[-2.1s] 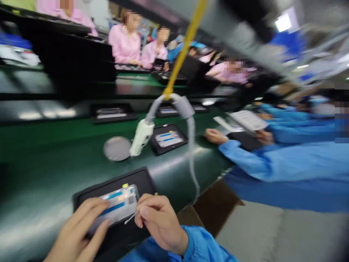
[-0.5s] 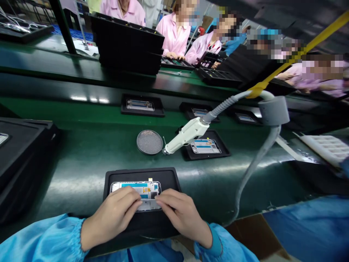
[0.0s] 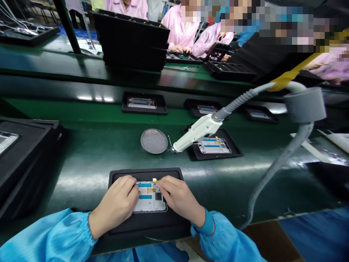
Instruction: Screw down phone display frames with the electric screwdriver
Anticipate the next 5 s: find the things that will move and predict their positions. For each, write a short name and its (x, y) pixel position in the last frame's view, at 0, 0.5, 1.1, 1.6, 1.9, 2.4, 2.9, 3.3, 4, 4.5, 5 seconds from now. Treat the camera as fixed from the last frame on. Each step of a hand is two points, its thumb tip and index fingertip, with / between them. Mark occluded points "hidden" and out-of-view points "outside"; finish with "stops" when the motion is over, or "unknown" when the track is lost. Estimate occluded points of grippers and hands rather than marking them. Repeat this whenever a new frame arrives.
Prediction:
white electric screwdriver: (197, 132) (197, 132) (197, 132) (197, 132) (197, 132) (197, 132) (197, 132) (197, 132) (165, 167) (157, 169) (150, 171)
left hand: (137, 191)/(139, 189) (142, 194)/(144, 181) (142, 195)/(146, 181) (141, 197)/(145, 183) (141, 196)/(148, 184) (141, 195)/(146, 184) (142, 196)/(145, 184) (148, 214)/(148, 187) (148, 211)/(151, 195) (152, 215)/(154, 196) (151, 211)/(154, 196)
right hand: (159, 186)/(153, 186) (158, 183)/(153, 186) (156, 182)/(157, 188) (164, 186)/(156, 185) (162, 185)/(157, 189) (156, 182)/(159, 188) (158, 183)/(155, 187) (184, 150)/(205, 135) (154, 164)/(152, 155) unknown

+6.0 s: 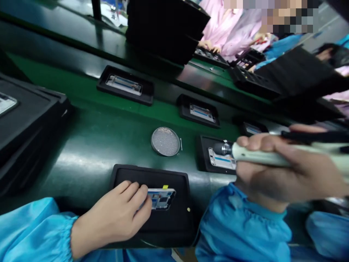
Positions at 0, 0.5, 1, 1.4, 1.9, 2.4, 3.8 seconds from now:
white electric screwdriver: hidden hidden (337, 160) (343, 163) outside outside outside
phone display frame with blue strips: (150, 198) (157, 219) (156, 218) (156, 218) (156, 220) (161, 220) (164, 224)
left hand: (141, 206)/(148, 199) (147, 225)/(153, 218) (144, 225)/(153, 218) (145, 226)/(157, 216) (143, 223)/(163, 216) (147, 228)/(156, 220) (148, 235)/(157, 224)

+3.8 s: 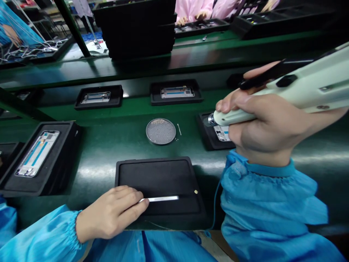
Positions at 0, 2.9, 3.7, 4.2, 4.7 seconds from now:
white electric screwdriver: (286, 95) (195, 107) (173, 109) (173, 110) (153, 137)
phone display frame with blue strips: (150, 199) (119, 100) stops
phone display frame with blue strips: (38, 154) hidden (147, 177) stops
black foam tray: (38, 158) hidden (153, 181) stops
right hand: (241, 91)/(298, 75) (168, 118)/(172, 107) (158, 120)/(158, 114) (159, 119)/(158, 111) (145, 150)/(140, 139)

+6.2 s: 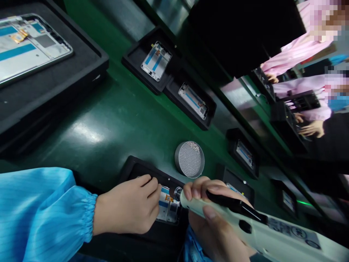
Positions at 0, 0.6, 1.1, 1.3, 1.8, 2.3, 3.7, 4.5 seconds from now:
white electric screwdriver: (262, 234) (255, 231) (262, 237) (279, 240) hidden hidden hidden hidden
phone display frame with blue strips: (155, 201) (155, 201) (155, 201) (155, 201) (174, 244) (171, 240) (161, 236) (142, 184)
black foam tray: (154, 205) (154, 205) (154, 205) (154, 205) (154, 205) (154, 205) (154, 205) (146, 191)
left hand: (158, 214)/(157, 198) (158, 212)/(157, 199) (156, 217)/(157, 197) (155, 213)/(155, 197) (159, 247)/(173, 245) (159, 245)/(175, 244) (152, 251)/(186, 248) (154, 166)/(147, 166)
right hand: (207, 204)/(214, 191) (202, 201)/(210, 189) (198, 201)/(205, 194) (218, 205)/(228, 194) outside outside outside outside

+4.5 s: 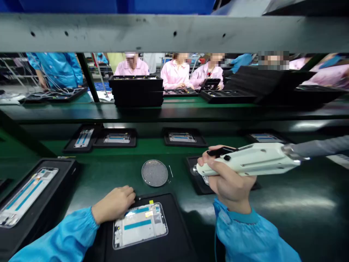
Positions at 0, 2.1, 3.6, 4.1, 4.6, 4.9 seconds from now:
white electric screwdriver: (248, 160) (194, 157) (158, 151) (169, 154) (158, 199) (156, 200)
phone display frame with blue strips: (140, 225) (137, 140) stops
black foam tray: (146, 229) (137, 140) stops
phone display frame with blue strips: (27, 195) hidden (150, 240) stops
black foam tray: (30, 198) hidden (145, 241) stops
right hand: (208, 158)/(214, 152) (171, 156)/(177, 151) (144, 154)/(149, 151) (153, 159)/(155, 153) (147, 203)/(142, 192) (146, 205)/(142, 194)

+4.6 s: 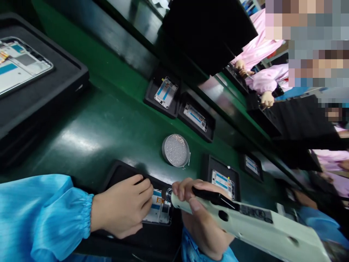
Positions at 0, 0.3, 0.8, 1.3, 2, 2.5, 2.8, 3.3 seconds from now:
white electric screwdriver: (248, 224) (237, 219) (230, 218) (229, 220) (337, 226) outside outside outside
phone display frame with blue strips: (146, 202) (146, 202) (146, 202) (146, 202) (158, 217) (170, 240) (170, 239) (168, 243)
left hand: (145, 223)/(149, 198) (145, 223)/(148, 200) (146, 222)/(147, 201) (146, 223)/(146, 203) (153, 224)/(162, 213) (166, 256)/(168, 242) (165, 254)/(169, 244) (164, 257)/(168, 247)
right hand: (192, 197)/(198, 186) (186, 195)/(191, 184) (183, 195)/(188, 186) (179, 197)/(183, 193) (259, 183)/(272, 179) (273, 181)/(286, 177) (276, 182)/(294, 181) (271, 180)/(291, 181)

